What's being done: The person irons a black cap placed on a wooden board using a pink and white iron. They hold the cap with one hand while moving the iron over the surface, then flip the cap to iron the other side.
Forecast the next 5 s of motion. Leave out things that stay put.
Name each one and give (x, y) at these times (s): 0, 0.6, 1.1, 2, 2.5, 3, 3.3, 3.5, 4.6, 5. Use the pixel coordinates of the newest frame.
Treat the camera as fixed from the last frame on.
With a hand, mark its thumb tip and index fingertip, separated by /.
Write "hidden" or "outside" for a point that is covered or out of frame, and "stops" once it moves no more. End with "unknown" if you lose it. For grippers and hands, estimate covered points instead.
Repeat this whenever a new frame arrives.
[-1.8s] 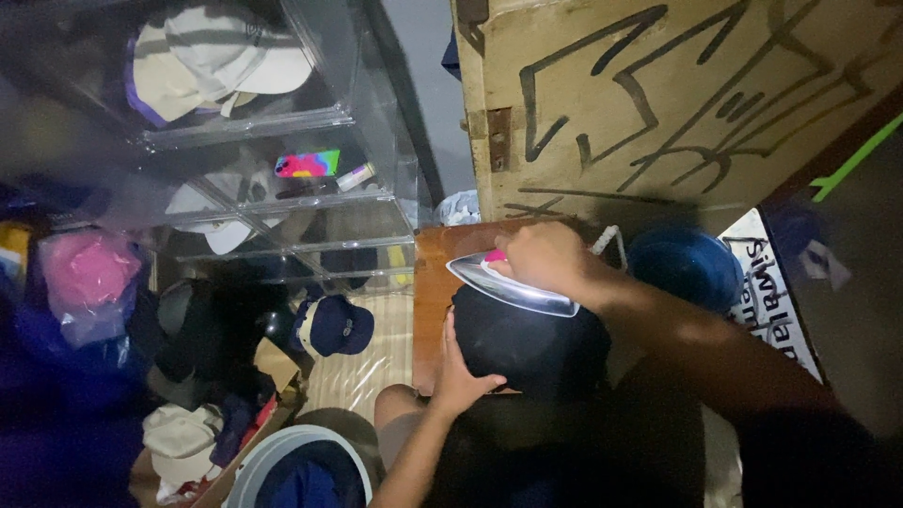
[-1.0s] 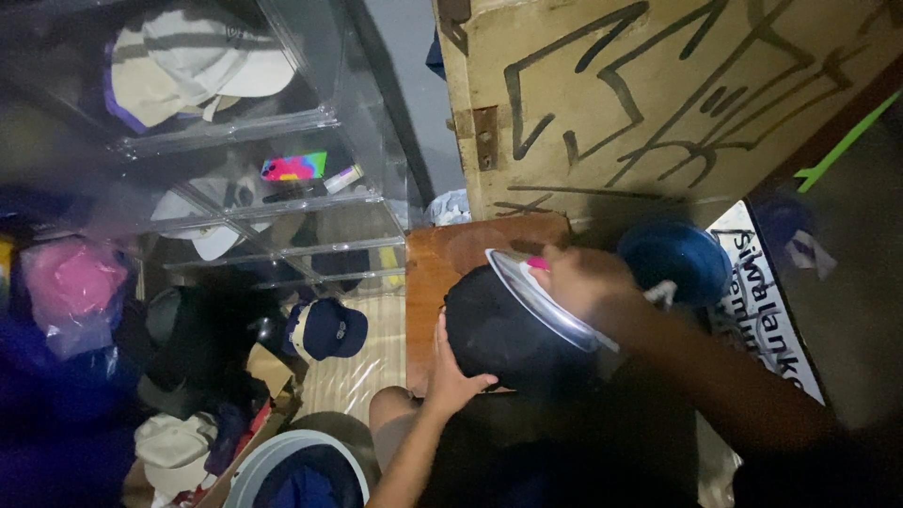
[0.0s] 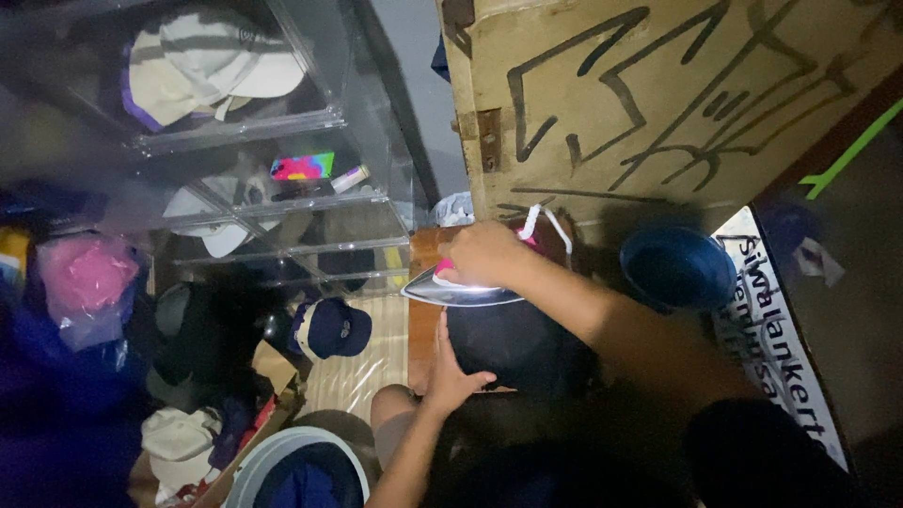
pink and white iron: (470, 278) (463, 296) (492, 260) (468, 289) (490, 259) (463, 298) (522, 256) (552, 274) (555, 266) (597, 291)
black cap on a striped form: (515, 343) (518, 344) (524, 335) (521, 345) (523, 339) (522, 350) (518, 337) (518, 336) (488, 303) (493, 306)
left hand: (498, 376)/(440, 312) (498, 378)/(446, 326) (502, 375)/(443, 315) (495, 378)/(453, 327) (499, 380)/(443, 317) (497, 379)/(456, 336) (500, 379)/(444, 317) (502, 382)/(446, 316) (503, 351)/(432, 327) (468, 364)/(435, 343)
right hand: (440, 273)/(453, 259) (425, 293)/(449, 285) (461, 257)/(477, 246) (437, 300)/(453, 284) (457, 254)/(472, 244) (427, 312)/(445, 298) (497, 230)/(521, 231) (539, 240)/(554, 248) (557, 252)/(576, 235) (622, 266)/(620, 255)

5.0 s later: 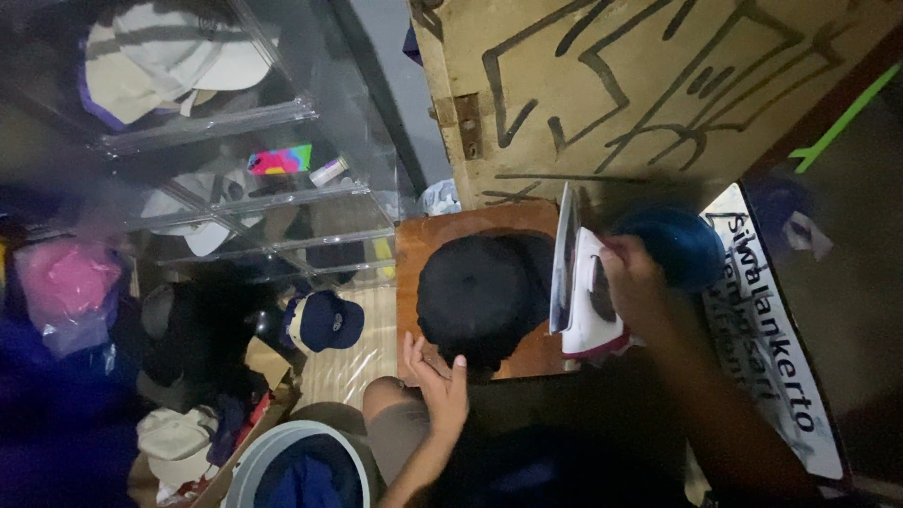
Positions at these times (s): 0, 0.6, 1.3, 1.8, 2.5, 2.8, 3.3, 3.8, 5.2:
pink and white iron: (583, 279) (587, 219) (531, 212) (532, 229) stops
black cap on a striped form: (480, 298) (484, 292) (479, 289) (473, 291) (458, 312) stops
left hand: (456, 357)/(423, 338) (437, 353)/(411, 332) (446, 354)/(422, 331) (463, 357)/(424, 333) (407, 345)/(392, 336) (431, 357)/(420, 350) (408, 384)/(420, 389) (410, 377)/(406, 373) (445, 386)/(440, 357)
right hand: (607, 253)/(605, 242) (582, 211)/(600, 183) (536, 221)/(549, 206) (536, 279)/(548, 264) (528, 408)/(532, 407) (529, 310)/(530, 307) (547, 314)/(549, 317) (544, 315)/(539, 310) (530, 274)/(520, 272)

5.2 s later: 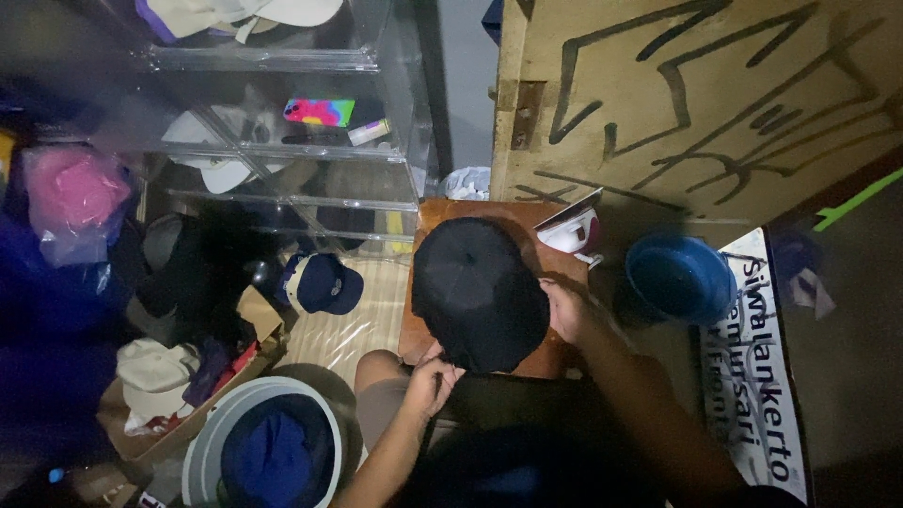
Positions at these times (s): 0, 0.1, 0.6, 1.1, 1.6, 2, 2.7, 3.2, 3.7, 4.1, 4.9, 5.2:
pink and white iron: (569, 229) (569, 229) (569, 229) (569, 229) (569, 229) (569, 229) (569, 229) (569, 229) (569, 229) (569, 229) (560, 256) (522, 296)
black cap on a striped form: (477, 294) (479, 295) (484, 305) (510, 343) (514, 342) (517, 338) (514, 343) (511, 339) (513, 341) (516, 344) stops
left hand: (451, 369)/(451, 339) (441, 350)/(445, 339) (445, 358)/(419, 307) (458, 366)/(452, 341) (466, 374)/(458, 329) (468, 359)/(469, 351) (467, 375)/(469, 367) (494, 402)/(469, 358) (532, 425)/(543, 402) (533, 438)/(555, 401) stops
right hand: (556, 276)/(546, 271) (537, 279)/(531, 279) (533, 263)/(528, 255) (563, 337)/(570, 320) (583, 337)/(581, 333) (569, 359)/(575, 363) (565, 378)/(572, 384) (551, 394)/(553, 360) (558, 395)/(558, 370) (610, 308)/(619, 290) (570, 263)/(562, 237) (516, 296)/(530, 277)

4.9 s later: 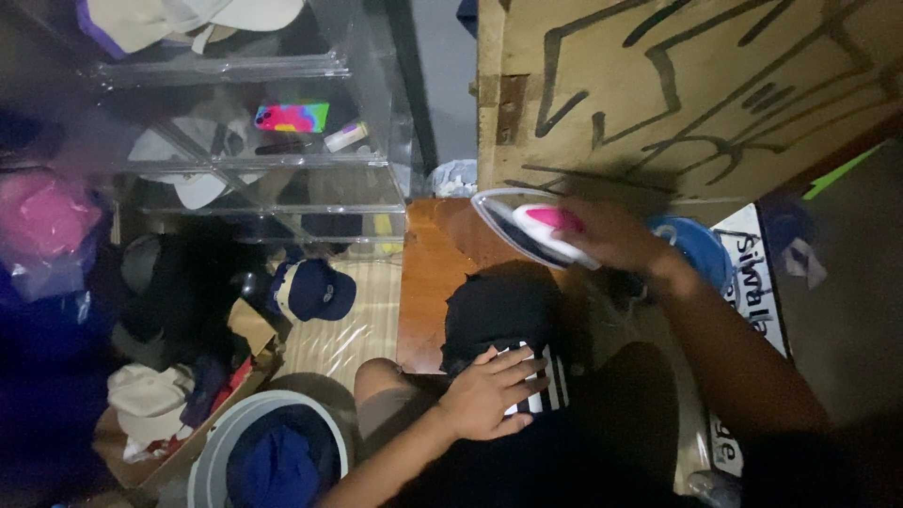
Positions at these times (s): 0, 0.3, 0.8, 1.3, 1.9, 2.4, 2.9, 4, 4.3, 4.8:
pink and white iron: (543, 231) (507, 275) (497, 293) (504, 298) (536, 294) (562, 298) (535, 296) (545, 287) (543, 289) (514, 284)
right hand: (553, 238)/(544, 212) (501, 276)/(514, 255) (489, 302)/(507, 273) (496, 309)/(518, 279) (544, 306)/(567, 286) (566, 304)/(590, 291) (545, 304)/(565, 286) (550, 285)/(569, 273) (550, 288)/(570, 277) (521, 286)/(545, 270)

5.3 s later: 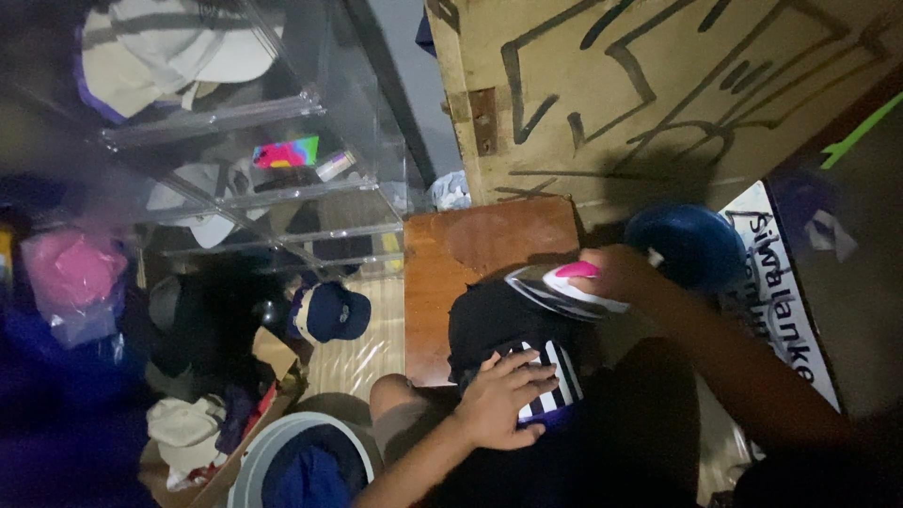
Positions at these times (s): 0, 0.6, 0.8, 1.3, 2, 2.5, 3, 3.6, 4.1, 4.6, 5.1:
pink and white iron: (569, 286) (581, 289) (553, 282) (572, 280) (487, 303) (521, 291) (547, 290) (534, 292) (496, 299) (548, 290) (551, 289)
black cap on a striped form: (509, 327) (511, 326) (510, 327) (509, 325) (503, 345) (505, 338) (511, 335) (512, 339) (513, 342) (513, 335) (515, 332)
left hand: (540, 430)/(556, 384) (542, 429)/(558, 384) (546, 427)/(561, 384) (547, 424)/(558, 383) (553, 425)/(564, 380) (555, 425)/(564, 383) (556, 421)/(567, 383) (560, 425)/(569, 386) (559, 425)/(568, 388) stops
right hand: (571, 282)/(591, 273) (580, 285)/(600, 277) (554, 279)/(576, 269) (575, 275)/(593, 263) (473, 313)/(493, 285) (530, 300)/(546, 270) (554, 299)/(560, 265) (543, 301)/(564, 282) (488, 309)/(512, 280) (554, 301)/(578, 281) (558, 294)/(580, 274)

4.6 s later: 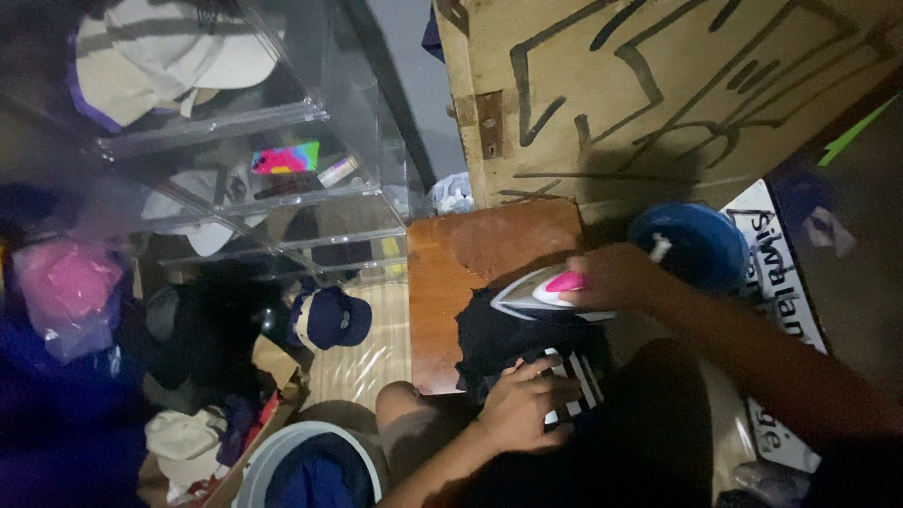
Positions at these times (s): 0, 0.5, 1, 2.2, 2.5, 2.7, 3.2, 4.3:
pink and white iron: (557, 292) (560, 291) (510, 295) (548, 283) (513, 284) (589, 285) (559, 227) (532, 210)
black cap on a striped form: (522, 339) (524, 335) (519, 340) (520, 332) (520, 333) (522, 327) (520, 320) (513, 327)
left hand: (569, 429)/(579, 393) (565, 426)/(576, 392) (562, 417)/(568, 395) (560, 421)/(567, 394) (559, 415)/(568, 391) (551, 415)/(562, 391) (551, 409)/(559, 385) (487, 370)/(452, 337)
right hand: (563, 303)/(586, 282) (566, 296)/(588, 275) (507, 300)/(529, 274) (546, 285)/(568, 273) (514, 288)/(536, 266) (591, 288)/(595, 280) (562, 230)/(580, 224) (574, 319)/(574, 290)

